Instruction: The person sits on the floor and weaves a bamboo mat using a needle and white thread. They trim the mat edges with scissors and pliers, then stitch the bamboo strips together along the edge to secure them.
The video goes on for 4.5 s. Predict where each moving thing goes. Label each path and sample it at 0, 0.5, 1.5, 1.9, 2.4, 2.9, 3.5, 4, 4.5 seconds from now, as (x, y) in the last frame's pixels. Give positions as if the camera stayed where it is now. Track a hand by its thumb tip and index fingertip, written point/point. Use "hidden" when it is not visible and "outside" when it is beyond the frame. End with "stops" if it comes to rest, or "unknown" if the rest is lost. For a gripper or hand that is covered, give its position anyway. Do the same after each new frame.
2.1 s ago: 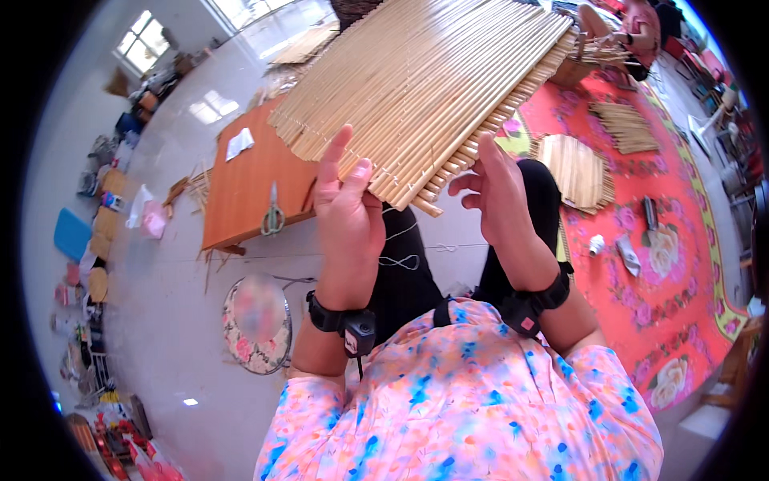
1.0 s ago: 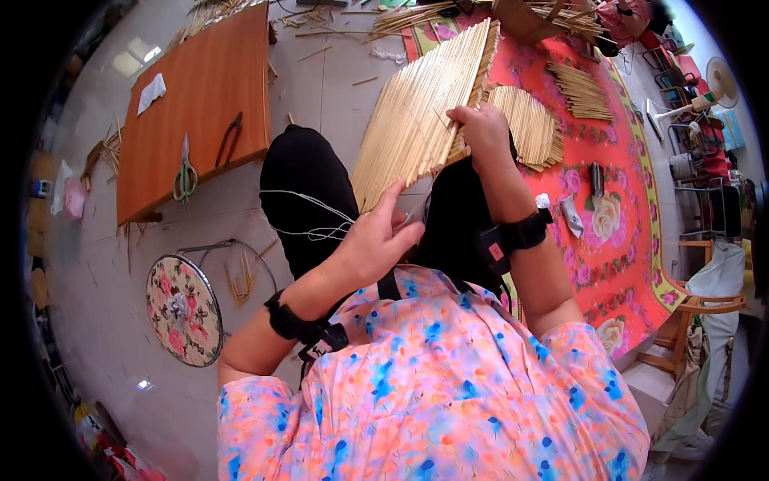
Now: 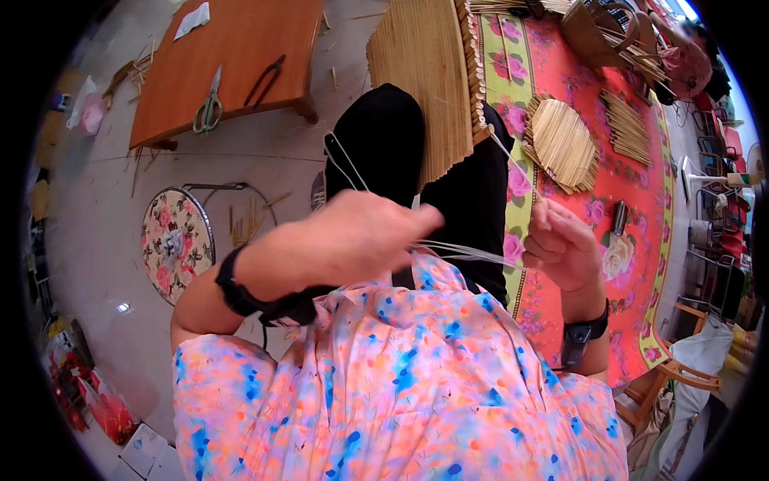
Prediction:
large bamboo stick mat: (427, 72) (427, 72) (407, 43) (425, 51) (437, 63) (429, 58) (429, 56) (424, 59) (418, 61)
dark pliers: (267, 79) (267, 79) (271, 72) (269, 87) (418, 121) (453, 137) (457, 137) (399, 139) (398, 124)
needle with white thread: (469, 253) (559, 171) hidden hidden hidden hidden hidden (389, 56) (347, 37)
left hand: (405, 257)/(420, 229) (377, 146)/(388, 130) (278, 71)/(268, 61) (279, 97)/(269, 94) (396, 142)/(407, 139) (445, 183)/(444, 173) (449, 183)/(443, 172) (423, 160)/(408, 159) (402, 179)/(376, 177)
right hand: (556, 209)/(544, 222) (626, 176)/(628, 176) (463, 138)/(475, 134) (465, 135)/(478, 135) (487, 130)/(495, 147) (485, 121)/(490, 141) (482, 122)/(486, 140) (498, 128)/(503, 138) (466, 101)/(482, 61)

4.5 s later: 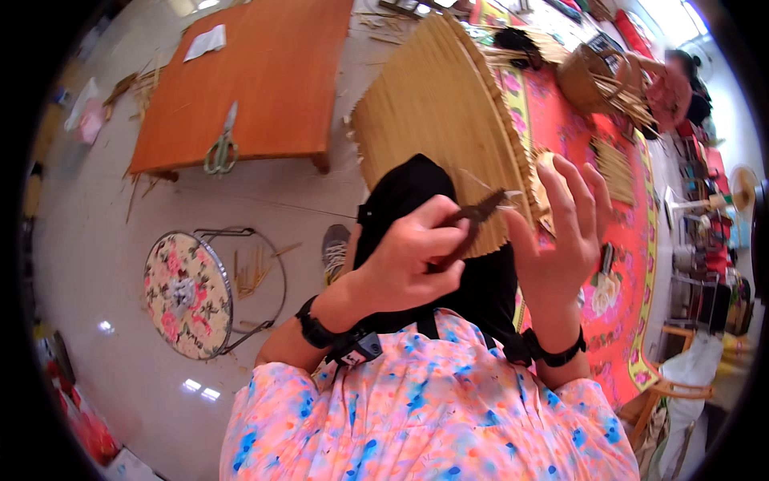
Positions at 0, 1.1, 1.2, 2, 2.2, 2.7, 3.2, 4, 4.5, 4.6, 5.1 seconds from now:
large bamboo stick mat: (439, 126) (439, 126) (439, 126) (443, 128) (453, 130) (443, 133) (444, 130) (420, 128) (413, 138) (421, 141) (448, 155)
dark pliers: (469, 222) (296, 126) stops
needle with white thread: (509, 194) (513, 210) (513, 210) (477, 201) (356, 156) (423, 193) (404, 157) (468, 185) (430, 139) (447, 135) (460, 141)
left hand: (457, 264)/(437, 263) (354, 122)/(357, 106) (377, 126)/(384, 109) (437, 161)/(438, 174) (218, 105)/(226, 97) (360, 174)/(361, 165) (355, 131)/(360, 131) (470, 199)/(471, 191) (423, 91)/(422, 95) (428, 86)/(442, 98) (454, 96)/(459, 106)
right hand: (521, 201)/(542, 171) (498, 233)/(499, 221) (502, 229)/(502, 217) (509, 213)/(529, 196) (513, 211)/(523, 206) (506, 210)/(520, 203) (498, 220)/(518, 206) (478, 231)/(510, 204) (480, 230)/(509, 201) (484, 232)/(513, 196) (509, 220)/(520, 195)

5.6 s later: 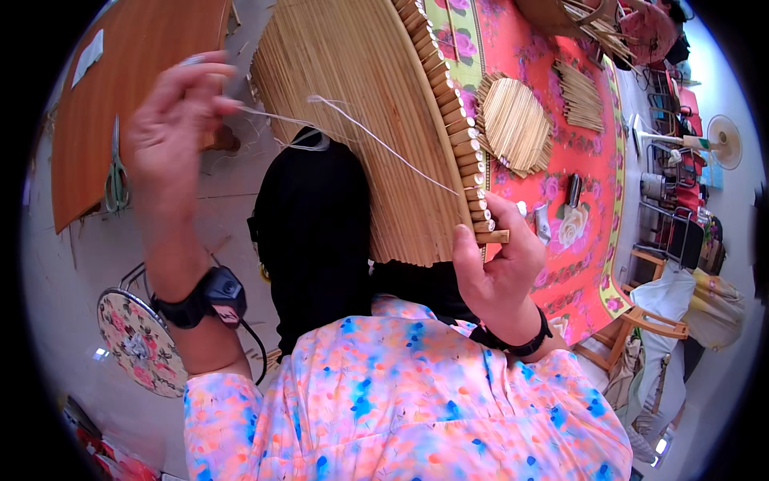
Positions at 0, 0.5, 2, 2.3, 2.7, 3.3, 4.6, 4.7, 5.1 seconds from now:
large bamboo stick mat: (373, 114) (364, 118) (372, 128) (367, 133) (371, 135) (369, 136) (382, 115) (386, 114) (389, 119)
needle with white thread: (294, 124) (415, 189) (426, 212) (428, 220) (426, 224) (427, 226) (396, 231) (382, 232) (340, 246)
left hand: (204, 74)/(219, 68) (374, 208)/(393, 194) (376, 231)/(394, 213) (383, 237)/(401, 220) (381, 243)/(399, 226) (381, 244)/(398, 227) (361, 250)/(374, 239) (346, 247)/(364, 235) (319, 267)/(332, 249)
right hand: (457, 229)/(476, 195) (448, 222)/(474, 183) (446, 241)/(467, 217) (443, 243)/(462, 215) (443, 242)/(464, 213) (444, 243)/(465, 213) (404, 269)/(439, 215) (395, 287)/(433, 213) (391, 296)/(423, 222)

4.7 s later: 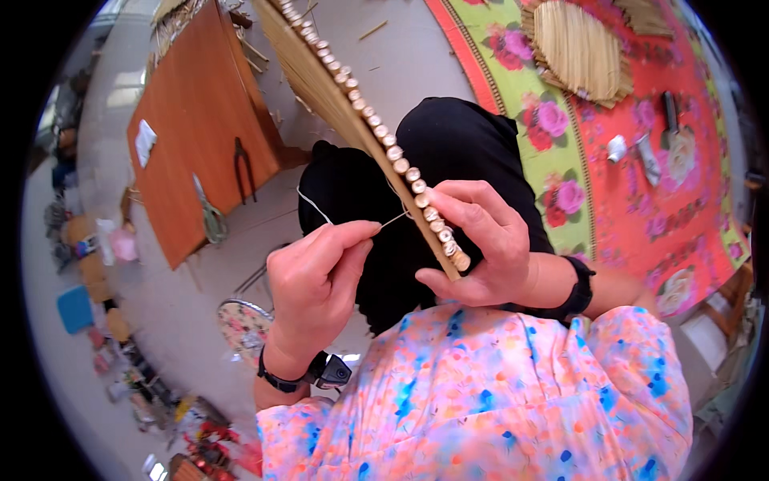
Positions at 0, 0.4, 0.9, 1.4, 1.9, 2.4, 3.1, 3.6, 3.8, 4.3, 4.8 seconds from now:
large bamboo stick mat: (351, 114) (354, 119) (351, 123) (348, 123) (350, 121) (349, 121) (349, 123) (345, 128) (343, 126) (340, 130) (348, 119)
needle with white thread: (393, 220) (357, 241) (370, 237) (374, 237) (377, 231) (377, 231) (375, 231) (373, 236) (373, 235) (376, 235) (388, 225)
left hand: (363, 241)/(371, 229) (338, 264)/(345, 247) (344, 264)/(354, 244) (351, 258)/(359, 242) (355, 249)/(363, 233) (359, 247)/(367, 234) (358, 243)/(363, 230) (354, 248)/(363, 236) (355, 248)/(364, 237) (355, 251)/(365, 239) (357, 242)/(344, 249)
right hand: (423, 270)/(431, 191) (420, 279)/(419, 204) (432, 276)/(422, 200) (425, 279)/(417, 203) (429, 273)/(418, 202) (428, 275)/(417, 203) (429, 278)/(415, 205) (425, 277)/(412, 211) (426, 276)/(410, 209) (426, 276)/(410, 209) (436, 264)/(421, 197)

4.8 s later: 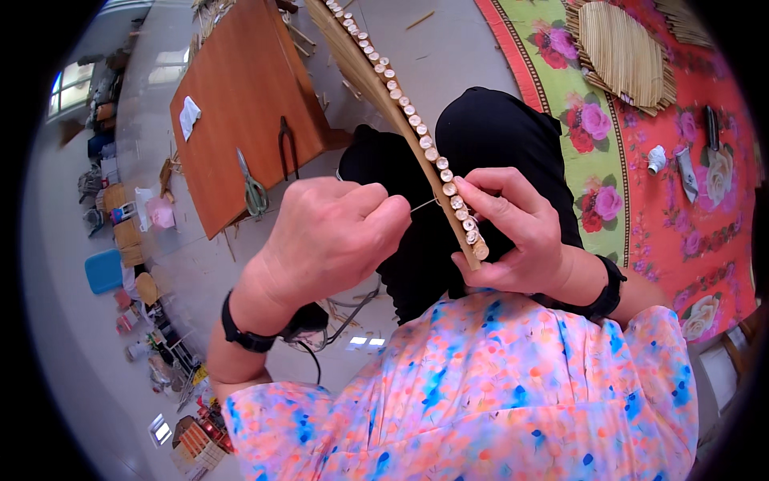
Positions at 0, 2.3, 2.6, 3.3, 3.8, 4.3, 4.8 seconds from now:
large bamboo stick mat: (390, 102) (408, 121) (392, 127) (408, 126) (406, 125) (405, 123) (409, 129)
needle with white thread: (422, 206) hidden hidden (449, 208) (450, 207) (443, 197) (449, 209)
right hand: (465, 249)/(455, 182) (489, 230)/(488, 175) (485, 233)/(480, 178) (503, 242)/(499, 178) (501, 245)/(499, 181) (502, 244)/(498, 175) (511, 240)/(501, 172)

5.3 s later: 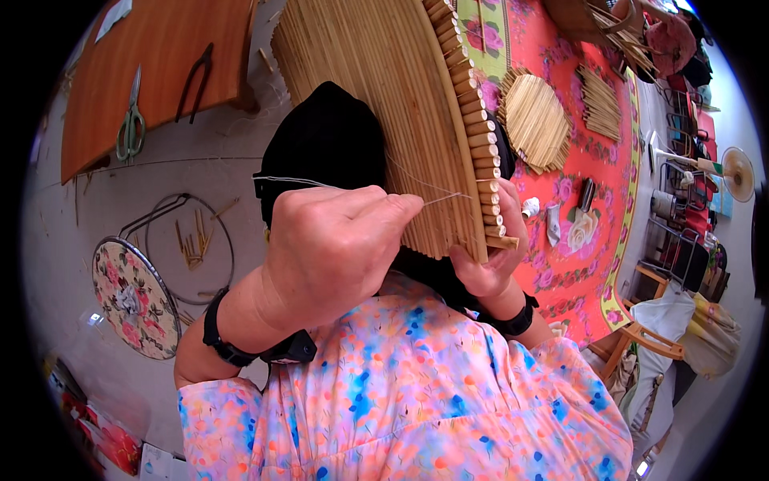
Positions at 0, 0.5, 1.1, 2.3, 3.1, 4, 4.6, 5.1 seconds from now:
large bamboo stick mat: (390, 102) (390, 102) (395, 99) (439, 80) (438, 83) (435, 81) (432, 80) (434, 63)
needle with white thread: (440, 200) (440, 201) (439, 198) (398, 190) (396, 190) (391, 195) (426, 184) (478, 173)
left hand: (389, 217)/(408, 203) (389, 218)/(409, 205) (395, 210)/(413, 201) (376, 205)/(391, 194) (377, 199)/(395, 189) (372, 204)/(390, 194) (408, 184)/(410, 177) (429, 176)/(439, 164)
right hand: (453, 243)/(481, 179) (453, 251)/(477, 179) (448, 242)/(475, 178) (429, 253)/(460, 180) (428, 254)/(456, 183) (426, 259)/(456, 183) (424, 249)/(454, 182) (425, 248)/(455, 179)

